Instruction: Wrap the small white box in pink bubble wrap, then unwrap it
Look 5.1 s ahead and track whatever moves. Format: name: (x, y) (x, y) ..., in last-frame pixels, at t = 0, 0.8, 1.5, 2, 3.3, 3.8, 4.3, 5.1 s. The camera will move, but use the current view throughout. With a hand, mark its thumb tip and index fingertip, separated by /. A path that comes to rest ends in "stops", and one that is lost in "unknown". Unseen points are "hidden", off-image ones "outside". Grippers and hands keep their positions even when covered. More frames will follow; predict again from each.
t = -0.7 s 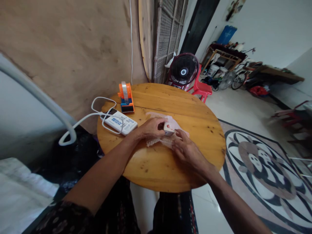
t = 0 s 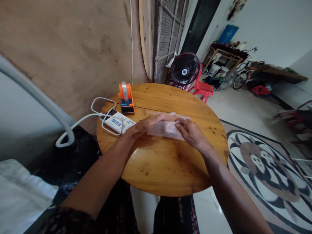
pink bubble wrap sheet: (166, 127) (172, 130) (172, 130) (172, 129) (172, 128) (173, 129) (173, 130) (171, 127)
left hand: (165, 115)/(171, 122) (165, 128)/(161, 128) (167, 127)/(161, 128) (166, 127)/(160, 128) (165, 127)/(159, 128) (166, 128)/(159, 128) (164, 127)/(158, 129) (160, 128)/(155, 127)
right hand: (177, 125)/(176, 128) (175, 127)/(175, 132) (176, 126)/(171, 123) (177, 126)/(172, 125) (176, 128)/(170, 128) (172, 133)/(172, 130) (171, 139)/(172, 131) (169, 139)/(171, 130)

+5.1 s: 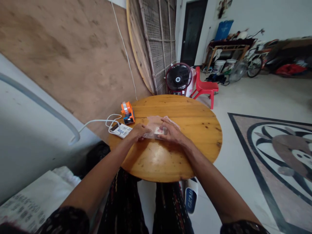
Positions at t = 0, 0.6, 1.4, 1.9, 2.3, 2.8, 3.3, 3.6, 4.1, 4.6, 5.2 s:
pink bubble wrap sheet: (158, 127) (160, 126) (160, 123) (161, 126) (164, 130) (168, 130) (166, 132) (165, 131) (162, 128) (159, 125) (157, 123)
left hand: (151, 130)/(148, 130) (156, 128)/(155, 128) (158, 133)/(159, 134) (159, 131)/(160, 133) (158, 131)/(158, 133) (158, 131)/(159, 133) (158, 131)/(159, 133) (158, 131)/(159, 133) (158, 132)/(159, 134) (158, 132)/(160, 133) (158, 133)/(160, 126)
right hand: (159, 137)/(160, 130) (159, 136)/(160, 130) (160, 136)/(160, 130) (162, 136)/(160, 128) (171, 129)/(173, 128) (173, 132)/(181, 122) (172, 131)/(175, 133) (170, 128)/(173, 130) (163, 123)/(168, 123) (162, 123)/(166, 121) (160, 126)/(163, 120)

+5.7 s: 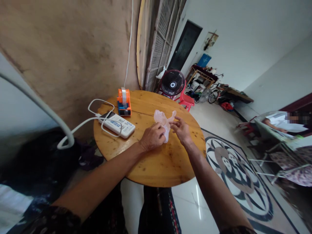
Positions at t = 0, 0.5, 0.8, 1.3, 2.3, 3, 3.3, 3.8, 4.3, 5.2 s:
pink bubble wrap sheet: (164, 124) (164, 123) (166, 123) (167, 125) (169, 126) (171, 125) (171, 125) (169, 126) stops
right hand: (171, 124)/(174, 117) (169, 118)/(168, 118) (170, 117)/(171, 118) (168, 119)/(169, 119) (169, 115)/(169, 117) (182, 116)/(179, 113) (184, 122)/(179, 113) (173, 120)/(171, 119) (167, 121)/(167, 120) (167, 121)/(171, 124)

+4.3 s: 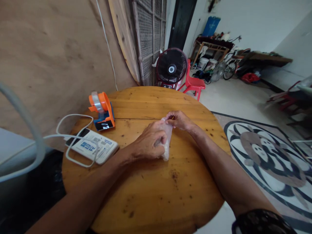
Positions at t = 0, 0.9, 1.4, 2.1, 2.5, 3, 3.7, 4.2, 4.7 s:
pink bubble wrap sheet: (167, 135) (166, 134) (165, 133) (165, 130) (163, 130) (161, 133) (157, 140) (157, 147) (156, 148)
left hand: (160, 148)/(164, 145) (161, 149)/(163, 146) (160, 149)/(163, 146) (161, 148)/(163, 145) (162, 147)/(162, 144) (161, 147)/(163, 145) (158, 145)/(160, 141) (156, 146)/(153, 145) (155, 145)/(150, 142)
right hand: (166, 122)/(166, 122) (166, 123)/(173, 124) (165, 120)/(171, 118) (165, 115)/(168, 115) (164, 115)/(166, 116) (159, 114)/(161, 118) (159, 128)/(163, 134) (161, 142)/(165, 145) (160, 145)/(164, 148)

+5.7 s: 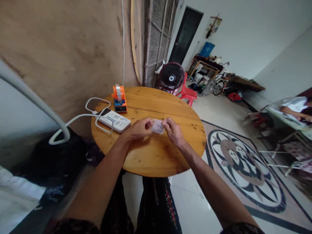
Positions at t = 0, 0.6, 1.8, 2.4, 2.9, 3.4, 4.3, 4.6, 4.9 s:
left hand: (150, 131)/(152, 128) (159, 131)/(156, 130) (157, 128)/(157, 119) (150, 127)/(154, 127) (152, 132)/(157, 119) (157, 131)/(162, 121) (154, 117)/(152, 126) (159, 127)/(160, 122) (159, 127)/(160, 122)
right hand: (163, 122)/(164, 126) (163, 121)/(164, 125) (159, 131)/(157, 129) (159, 140)/(154, 132) (162, 139)/(154, 130) (165, 138)/(158, 129) (158, 126)/(156, 120) (160, 127)/(156, 119) (161, 122)/(157, 119)

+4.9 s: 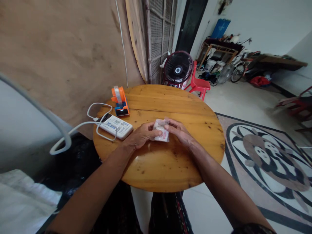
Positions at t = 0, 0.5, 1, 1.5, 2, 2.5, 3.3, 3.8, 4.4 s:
small white box: (161, 133) (163, 134) (164, 136) (162, 136) (162, 135) (160, 132) (158, 133) (158, 126) (162, 126)
left hand: (162, 133)/(165, 126) (164, 136)/(167, 127) (165, 137)/(168, 129) (164, 135)/(166, 129) (164, 135)/(166, 127) (162, 130)/(163, 125) (159, 126)/(161, 127) (157, 122)/(159, 118) (155, 119)/(159, 115)
right hand: (164, 127)/(160, 123) (167, 123)/(167, 121) (169, 120)/(168, 123) (168, 124)/(166, 122) (170, 123)/(169, 124) (166, 128)/(164, 129) (164, 133)/(158, 131) (173, 126)/(170, 116) (162, 133)/(164, 119)

